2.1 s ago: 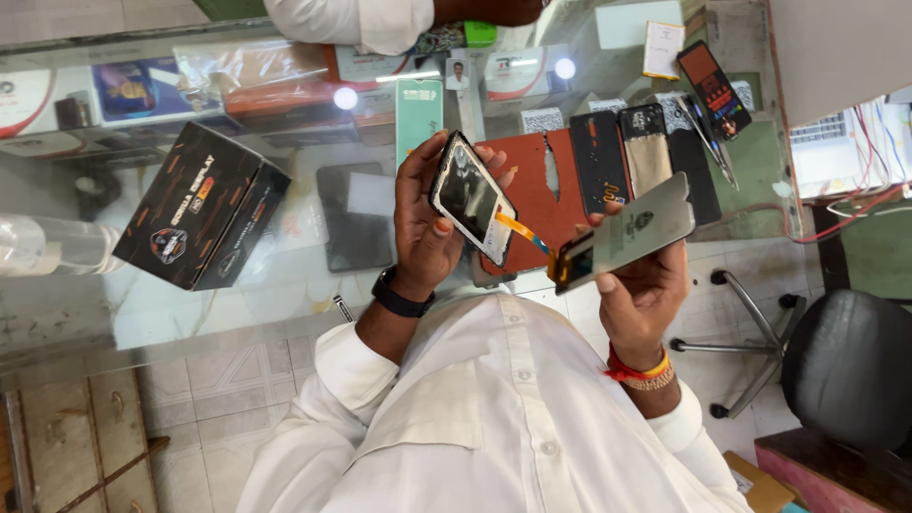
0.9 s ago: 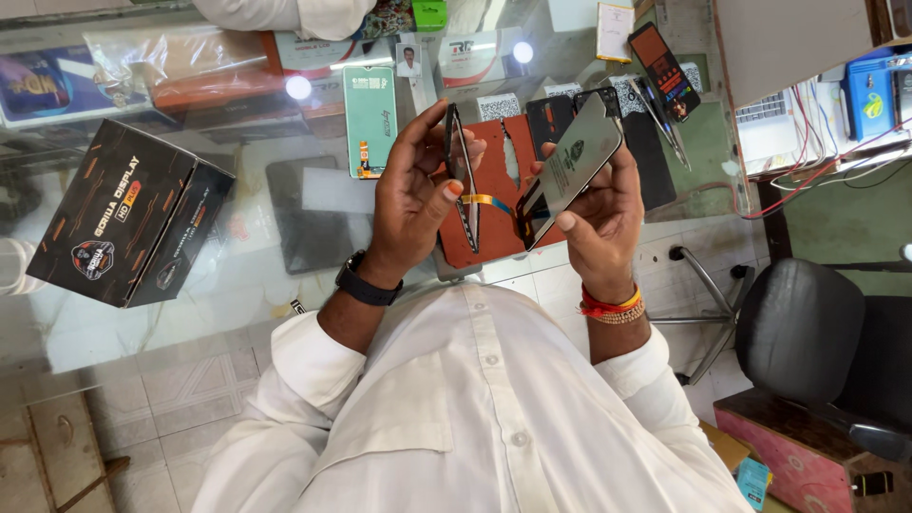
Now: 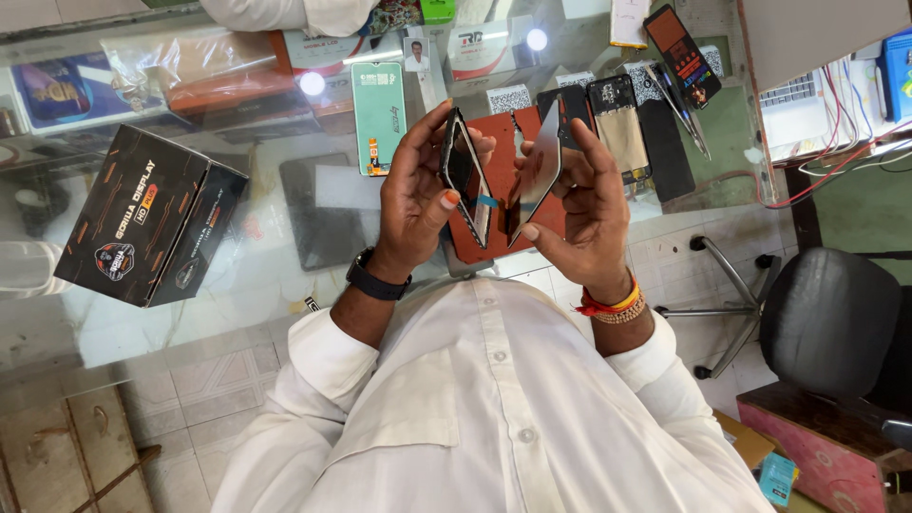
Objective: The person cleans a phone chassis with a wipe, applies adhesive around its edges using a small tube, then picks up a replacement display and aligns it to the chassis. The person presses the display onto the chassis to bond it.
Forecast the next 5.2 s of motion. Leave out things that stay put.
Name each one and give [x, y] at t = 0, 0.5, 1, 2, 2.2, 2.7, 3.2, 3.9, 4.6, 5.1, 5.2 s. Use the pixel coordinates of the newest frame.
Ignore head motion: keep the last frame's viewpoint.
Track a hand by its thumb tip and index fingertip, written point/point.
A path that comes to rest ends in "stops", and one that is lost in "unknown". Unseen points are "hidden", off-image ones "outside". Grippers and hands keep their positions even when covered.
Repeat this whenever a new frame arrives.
black and silver phone chassis: [466, 177] [472, 177] [463, 175] [466, 174] [449, 168] [441, 166] [468, 176] stops
replacement display with orange flex cable: [537, 171] [522, 171] [538, 167] [518, 172] [554, 160] [677, 158] [622, 185] [570, 193] [396, 182] [406, 160] [412, 157]
left hand: [453, 193]/[445, 104] [465, 181]/[448, 102] [463, 179]/[446, 101] [461, 178]/[448, 100] [433, 170]/[423, 97] [399, 136]/[431, 117] [430, 119]/[456, 126] [473, 194]/[474, 177] [436, 237]/[444, 220] [440, 217]/[434, 217] [443, 215]/[435, 219]
right hand: [520, 226]/[580, 123] [510, 221]/[562, 120] [526, 217]/[583, 119] [512, 219]/[565, 113] [540, 207]/[613, 108] [676, 195]/[694, 124] [647, 212]/[627, 152] [602, 197]/[575, 171] [445, 208]/[455, 162] [453, 244]/[468, 253] [453, 243]/[467, 252]

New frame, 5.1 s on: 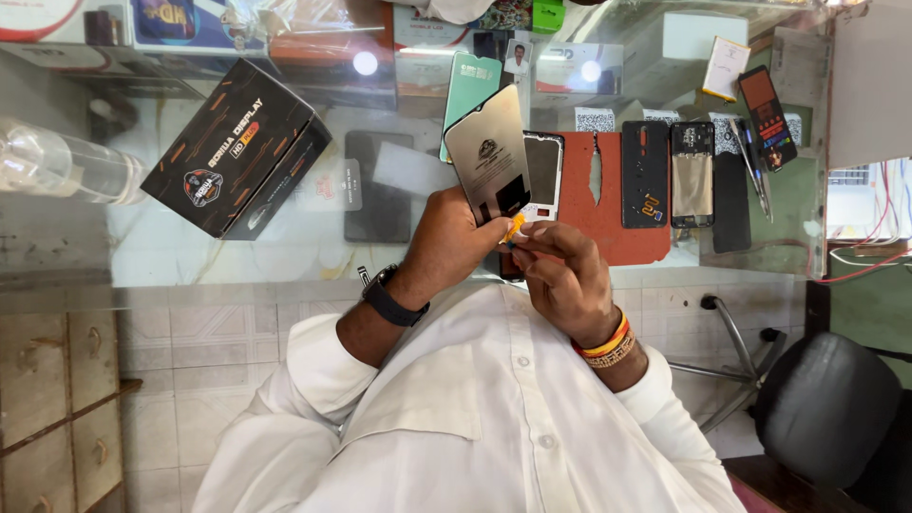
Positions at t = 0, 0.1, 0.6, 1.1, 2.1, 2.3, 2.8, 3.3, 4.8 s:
replacement display with orange flex cable: [490, 157] [496, 156] [504, 161] [503, 164] [525, 173] [521, 170] [513, 161] [534, 170] [621, 272]
left hand: [509, 219]/[501, 218] [511, 219]/[502, 221] [516, 224]/[505, 213] [513, 227]/[507, 214] [525, 232]/[522, 221] [524, 231]/[521, 222] [530, 223]/[520, 222] [544, 236]/[537, 233] [607, 297]/[612, 294]
right hand: [519, 249]/[537, 261] [519, 248]/[536, 260] [522, 246]/[536, 255] [523, 251]/[539, 256] [534, 255]/[545, 264] [534, 257]/[548, 266] [556, 274]/[576, 281] [550, 263]/[566, 275] [709, 336]/[715, 272]

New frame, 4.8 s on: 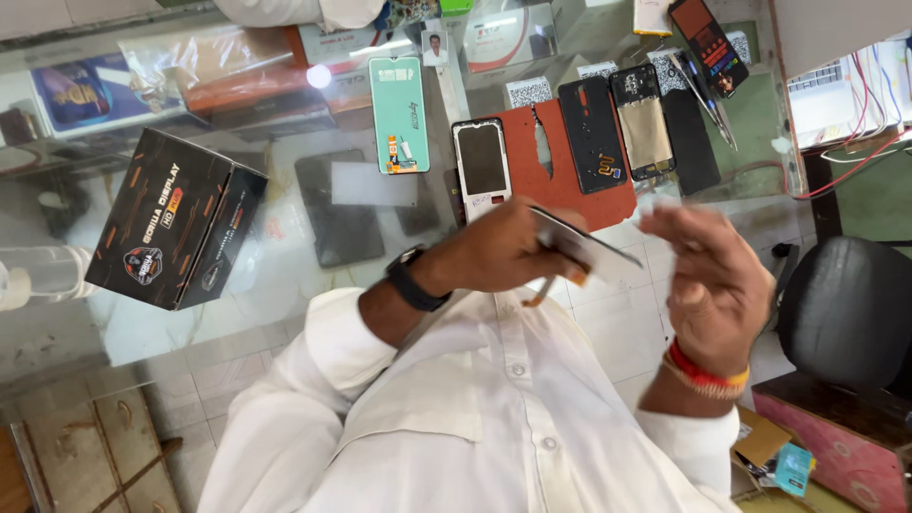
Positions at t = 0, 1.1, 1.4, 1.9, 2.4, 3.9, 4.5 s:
black and silver phone chassis: [484, 171] [484, 171] [484, 171] [486, 174] [491, 172] [468, 144] [460, 163]
replacement display with orange flex cable: [581, 242] [618, 167] [604, 163] [597, 160] [598, 165] [752, 163] [710, 152]
left hand: [572, 272]/[578, 266] [434, 177]/[433, 156] [436, 184]/[437, 172] [431, 179]/[457, 180] [456, 186]/[462, 184] [440, 200]/[434, 133] [448, 220]/[432, 124]
right hand: [676, 291]/[672, 222] [666, 169]/[585, 140] [650, 158]/[574, 137] [641, 156]/[565, 135] [643, 163]/[568, 138] [800, 209]/[712, 123] [725, 192]/[688, 111]

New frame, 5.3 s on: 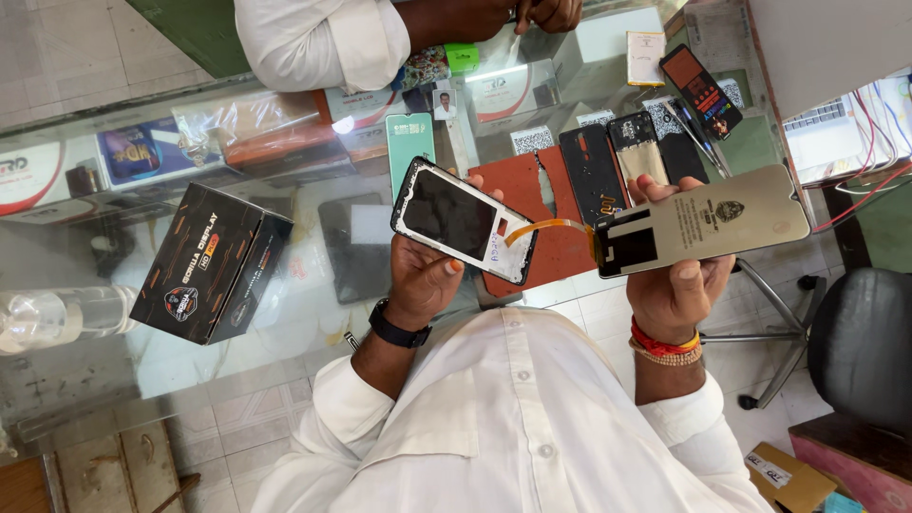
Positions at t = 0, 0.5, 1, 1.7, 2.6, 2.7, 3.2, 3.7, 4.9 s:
black and silver phone chassis: [465, 219] [467, 221] [474, 216] [476, 216] [500, 214] [505, 208] [519, 208] [517, 209] [512, 220]
replacement display with orange flex cable: [700, 222] [708, 222] [724, 211] [709, 210] [607, 201] [593, 195] [556, 192] [543, 198] [520, 210]
left hand: [460, 262]/[449, 179] [452, 249]/[455, 175] [464, 248]/[461, 172] [468, 251]/[465, 171] [498, 254]/[478, 162] [505, 248]/[484, 155] [521, 242]/[489, 136] [521, 241]/[493, 140] [514, 242]/[488, 143]
right hand: [683, 264]/[688, 184] [682, 266]/[701, 178] [699, 263]/[717, 167] [682, 257]/[709, 163] [580, 256]/[608, 171] [567, 248]/[597, 165] [539, 240]/[566, 158] [531, 244]/[563, 155] [516, 253]/[558, 156]

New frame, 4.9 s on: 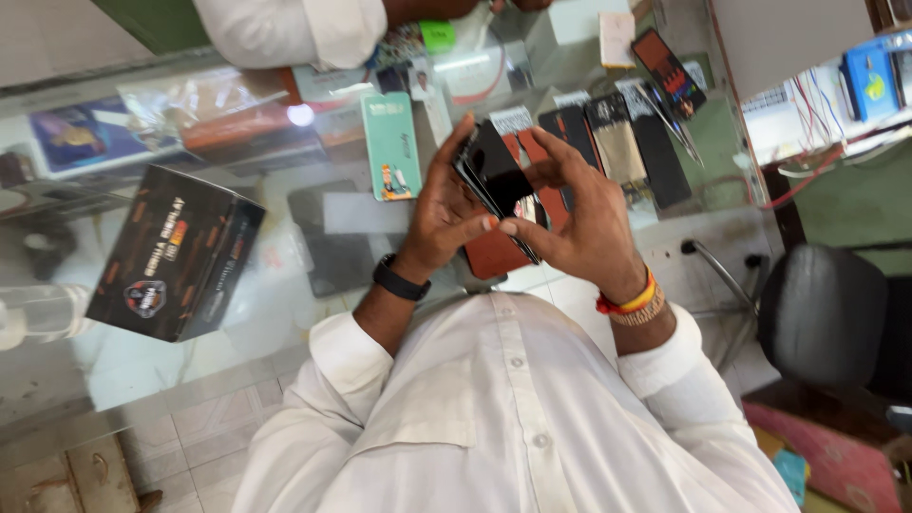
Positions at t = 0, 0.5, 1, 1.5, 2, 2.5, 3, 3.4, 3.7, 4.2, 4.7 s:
black and silver phone chassis: [493, 198] [495, 200] [497, 183] [473, 190] [467, 180] [471, 184] [470, 188] [462, 184] [454, 179] [458, 185] [487, 204]
replacement display with orange flex cable: [502, 187] [502, 189] [501, 179] [475, 187] [467, 177] [471, 181] [470, 185] [462, 183] [454, 178] [459, 184] [486, 206]
left hand: [496, 219]/[465, 121] [492, 214]/[468, 120] [494, 219]/[466, 121] [455, 204]/[436, 109] [427, 167]/[441, 104] [432, 170]/[454, 116] [433, 172]/[455, 116] [419, 175]/[445, 112] [412, 178]/[436, 107] [423, 201]/[431, 110] [475, 196]/[474, 149]
right hand: [500, 230]/[538, 130] [498, 230]/[544, 125] [497, 232]/[546, 129] [530, 212]/[557, 144] [497, 229]/[508, 214] [497, 230]/[496, 216] [496, 233]/[499, 225] [496, 266]/[567, 184] [503, 241]/[489, 222] [509, 221]/[500, 222] [527, 226]/[523, 222]

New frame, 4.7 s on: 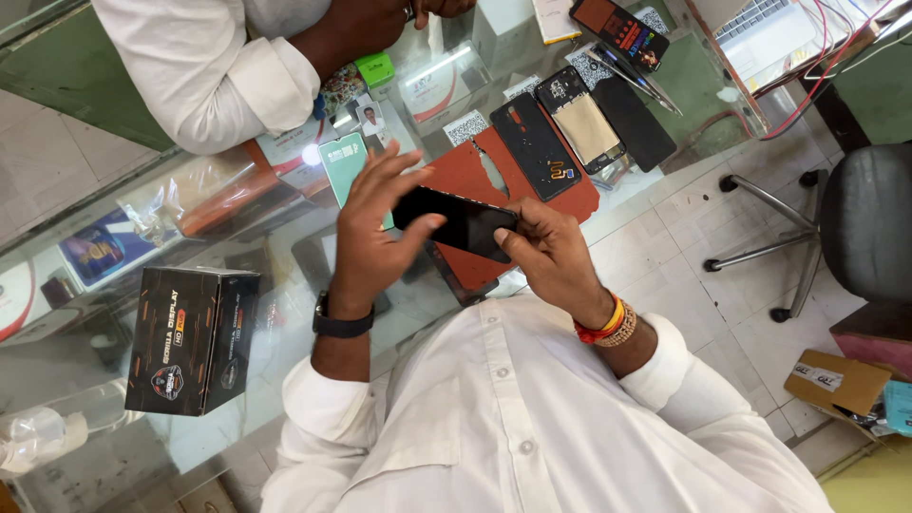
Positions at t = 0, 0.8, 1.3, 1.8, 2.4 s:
black and silver phone chassis: [455, 222] [498, 219] [503, 225] stops
replacement display with orange flex cable: [455, 224] [498, 220] [503, 227] stops
left hand: [435, 220]/[422, 176] [501, 224]/[494, 213] [498, 218]/[494, 207] [488, 212]/[486, 198] [504, 218]/[499, 205]
right hand: [500, 234]/[495, 230] [515, 220]/[512, 201] [511, 220]/[521, 179] [518, 209]/[516, 195] [517, 220]/[518, 210]

